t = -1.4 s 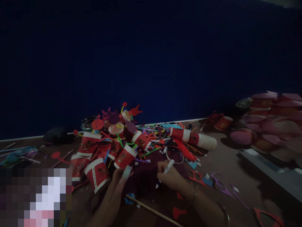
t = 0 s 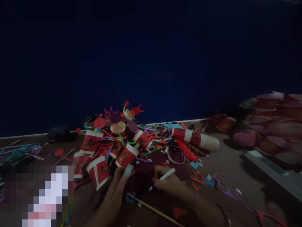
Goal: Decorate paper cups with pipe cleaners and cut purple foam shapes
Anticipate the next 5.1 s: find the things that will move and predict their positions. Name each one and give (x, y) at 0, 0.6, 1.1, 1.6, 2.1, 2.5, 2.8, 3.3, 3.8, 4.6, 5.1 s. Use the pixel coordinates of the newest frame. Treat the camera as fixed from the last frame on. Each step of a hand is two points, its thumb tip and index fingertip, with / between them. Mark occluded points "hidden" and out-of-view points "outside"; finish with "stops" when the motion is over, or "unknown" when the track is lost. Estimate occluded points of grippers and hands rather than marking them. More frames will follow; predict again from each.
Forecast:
white marker pen: (162, 178) (162, 176) (162, 177) (163, 175) (162, 176) (162, 178) (161, 178) (162, 176) (168, 172) (165, 175) (165, 172)
right hand: (153, 180)/(157, 182) (152, 176)/(156, 178) (154, 178)/(157, 179) (153, 178)/(157, 179) (153, 177)/(156, 179) (153, 179)/(157, 180) (152, 178)/(156, 180) (152, 176)/(157, 178) (155, 173)/(161, 173) (156, 177)/(161, 178) (156, 172)/(161, 175)

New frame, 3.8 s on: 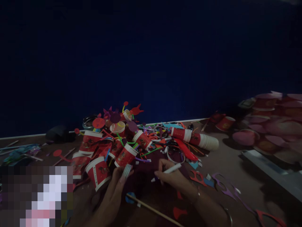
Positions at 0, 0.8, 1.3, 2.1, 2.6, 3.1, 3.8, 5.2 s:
white marker pen: (168, 172) (165, 175) (165, 172) (166, 172) (165, 172) (165, 173) (163, 177) (165, 170)
right hand: (155, 173)/(161, 173) (156, 177)/(161, 178) (156, 172)/(161, 175) (156, 174)/(161, 176) (156, 174)/(162, 176) (156, 176)/(162, 176) (152, 179)/(157, 180) (154, 170)/(160, 172)

